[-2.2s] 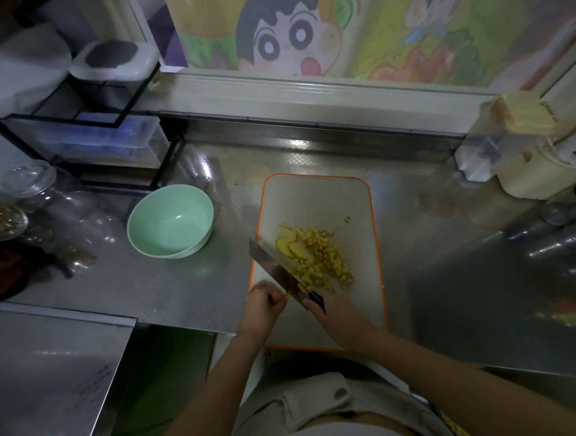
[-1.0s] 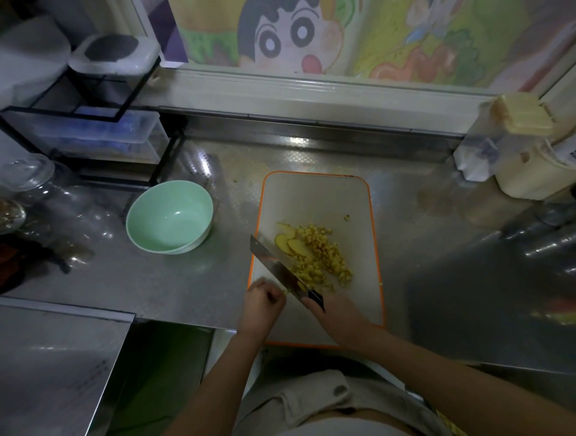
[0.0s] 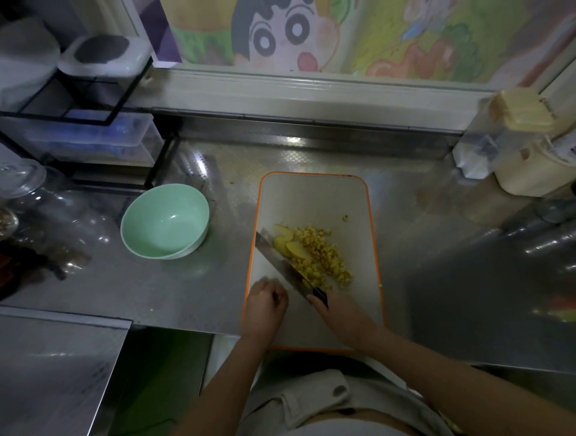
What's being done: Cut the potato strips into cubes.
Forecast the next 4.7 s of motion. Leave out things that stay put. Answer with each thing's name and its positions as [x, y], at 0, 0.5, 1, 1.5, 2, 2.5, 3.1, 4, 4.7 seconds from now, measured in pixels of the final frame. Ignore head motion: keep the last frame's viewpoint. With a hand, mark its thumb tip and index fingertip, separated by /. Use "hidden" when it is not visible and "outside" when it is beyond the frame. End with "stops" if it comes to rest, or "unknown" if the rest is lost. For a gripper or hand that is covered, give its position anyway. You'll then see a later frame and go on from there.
cleaver with black handle: [287, 269] [311, 237] [312, 230] [316, 235] [313, 236] [292, 272] [316, 260] [320, 252] [318, 251]
potato slices: [289, 244] [289, 244] [296, 244] [292, 239] [273, 239] [260, 270] [287, 271] [284, 284] [290, 275]
left hand: [281, 296]/[281, 300] [287, 262]/[286, 253] [302, 252]/[290, 236] [300, 257]/[290, 244] [277, 238]/[271, 230] [261, 270]/[261, 257] [284, 265]/[284, 255] [286, 264]/[278, 238] [284, 272]/[280, 279]
right hand: [308, 295]/[318, 307] [329, 269]/[346, 289] [327, 258]/[340, 277] [332, 263]/[346, 282] [327, 267]/[343, 286] [312, 295]/[324, 311] [334, 287]/[348, 307] [334, 280]/[347, 302] [333, 278]/[345, 298]

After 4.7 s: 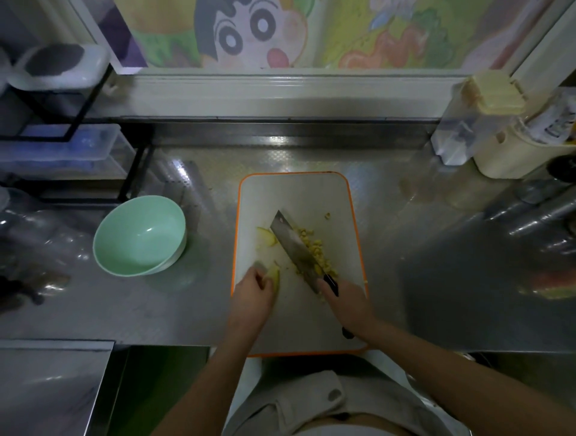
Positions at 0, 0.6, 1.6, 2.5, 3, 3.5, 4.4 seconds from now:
cleaver with black handle: [300, 253] [299, 252] [296, 250] [293, 245] [292, 244] [291, 245] [288, 259]
potato slices: [274, 280] [275, 282] [271, 283] [269, 291] [269, 291] [271, 286] [275, 282]
left hand: [268, 277]/[263, 285] [280, 282]/[261, 277] [274, 277]/[263, 284] [262, 243]/[254, 233] [259, 249]/[261, 249] [274, 287]/[265, 301] [275, 282]/[262, 278]
right hand: [317, 279]/[330, 299] [317, 278]/[329, 298] [315, 278]/[330, 297] [312, 273]/[324, 291] [312, 271]/[325, 288] [310, 271]/[323, 289] [307, 286]/[319, 305]

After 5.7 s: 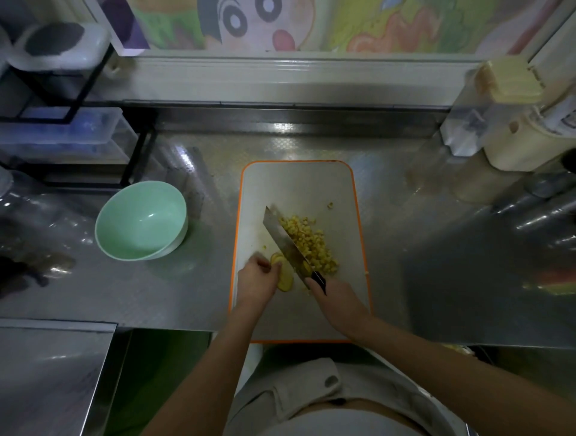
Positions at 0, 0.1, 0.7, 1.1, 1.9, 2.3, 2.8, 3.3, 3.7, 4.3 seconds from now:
cleaver with black handle: [291, 249] [288, 250] [283, 249] [288, 249] [282, 249] [284, 251] [281, 251] [279, 246] [281, 250] [281, 254]
right hand: [306, 278]/[317, 297] [304, 279]/[314, 298] [298, 281]/[307, 298] [306, 278]/[311, 294] [301, 276]/[310, 294] [300, 278]/[307, 295] [294, 285]/[303, 298] [299, 275]/[306, 287] [300, 279]/[309, 295] [300, 283]/[312, 301]

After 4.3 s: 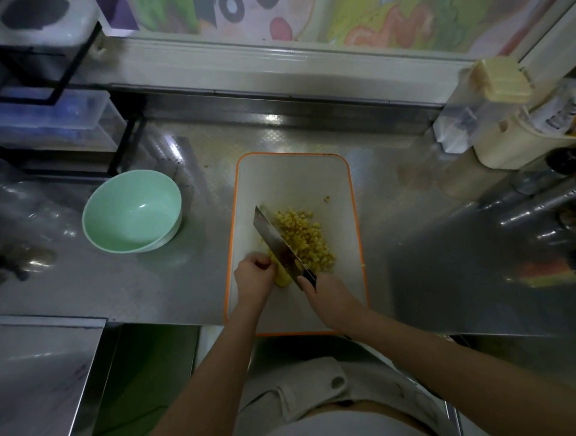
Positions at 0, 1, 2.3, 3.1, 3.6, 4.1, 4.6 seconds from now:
cleaver with black handle: [281, 246] [275, 244] [277, 249] [273, 250] [273, 234] [279, 250] [279, 252]
left hand: [271, 264]/[272, 263] [272, 266]/[274, 268] [270, 271]/[274, 272] [271, 274]/[275, 278] [272, 271]/[273, 275] [274, 272]/[272, 281] [274, 273]/[275, 283]
right hand: [299, 276]/[312, 294] [297, 271]/[310, 290] [297, 277]/[307, 297] [293, 280]/[303, 293] [293, 261]/[307, 278] [303, 277]/[313, 292] [301, 277]/[309, 291]

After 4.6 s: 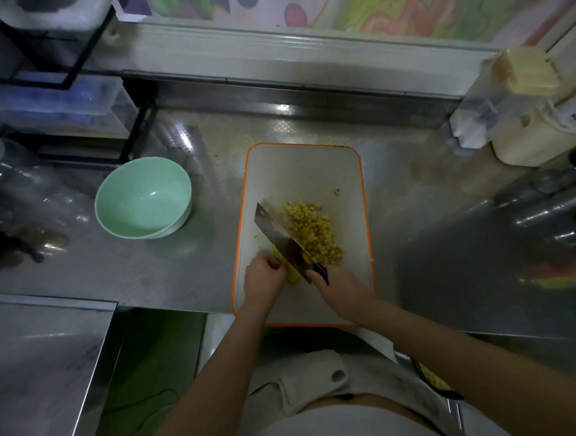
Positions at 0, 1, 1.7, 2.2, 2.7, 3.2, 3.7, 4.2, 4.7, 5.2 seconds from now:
cleaver with black handle: [287, 244] [278, 230] [288, 249] [285, 249] [277, 244] [276, 226] [282, 250] [275, 252] [280, 235] [287, 230]
potato slices: [289, 269] [288, 269] [288, 269] [287, 268] [288, 268] [291, 273] [292, 277] [290, 275] [291, 274] [299, 277]
left hand: [281, 264]/[282, 274] [281, 265]/[281, 272] [284, 270]/[284, 274] [288, 269]/[287, 276] [285, 272]/[284, 282] [282, 270]/[281, 284] [284, 273]/[284, 278] [285, 276]/[282, 282] [281, 273]/[281, 277] [265, 228]/[290, 225]
right hand: [309, 269]/[317, 284] [300, 257]/[308, 272] [311, 277]/[322, 291] [309, 275]/[323, 291] [299, 272]/[307, 283] [299, 256]/[312, 272] [305, 277]/[315, 289] [298, 280]/[305, 286] [304, 268]/[313, 284] [309, 253]/[322, 275]

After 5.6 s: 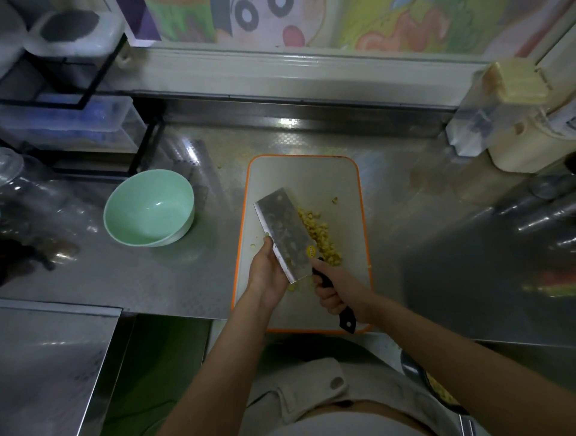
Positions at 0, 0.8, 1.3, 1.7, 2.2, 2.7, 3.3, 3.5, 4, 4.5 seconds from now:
cleaver with black handle: [288, 236] [319, 219] [322, 220] [319, 222] [313, 226] [315, 228] [312, 230] [310, 231] [310, 231] [292, 244]
potato slices: [292, 286] [292, 286] [298, 271] [291, 274] [284, 277] [284, 282] [284, 276] [290, 270] [296, 267] [292, 270]
left hand: [272, 236]/[292, 233] [284, 237]/[295, 238] [287, 274]/[295, 257] [289, 275]/[296, 257] [294, 288]/[289, 245] [289, 250]/[288, 239] [282, 277]/[283, 247] [288, 270]/[282, 247] [296, 271]/[294, 254] [284, 274]/[285, 264]
right hand: [311, 258]/[322, 281] [332, 240]/[344, 263] [334, 245]/[347, 267] [330, 247]/[345, 269] [325, 251]/[341, 271] [328, 255]/[340, 274] [324, 256]/[338, 276] [322, 259]/[335, 278] [322, 259]/[333, 279] [310, 272]/[325, 288]

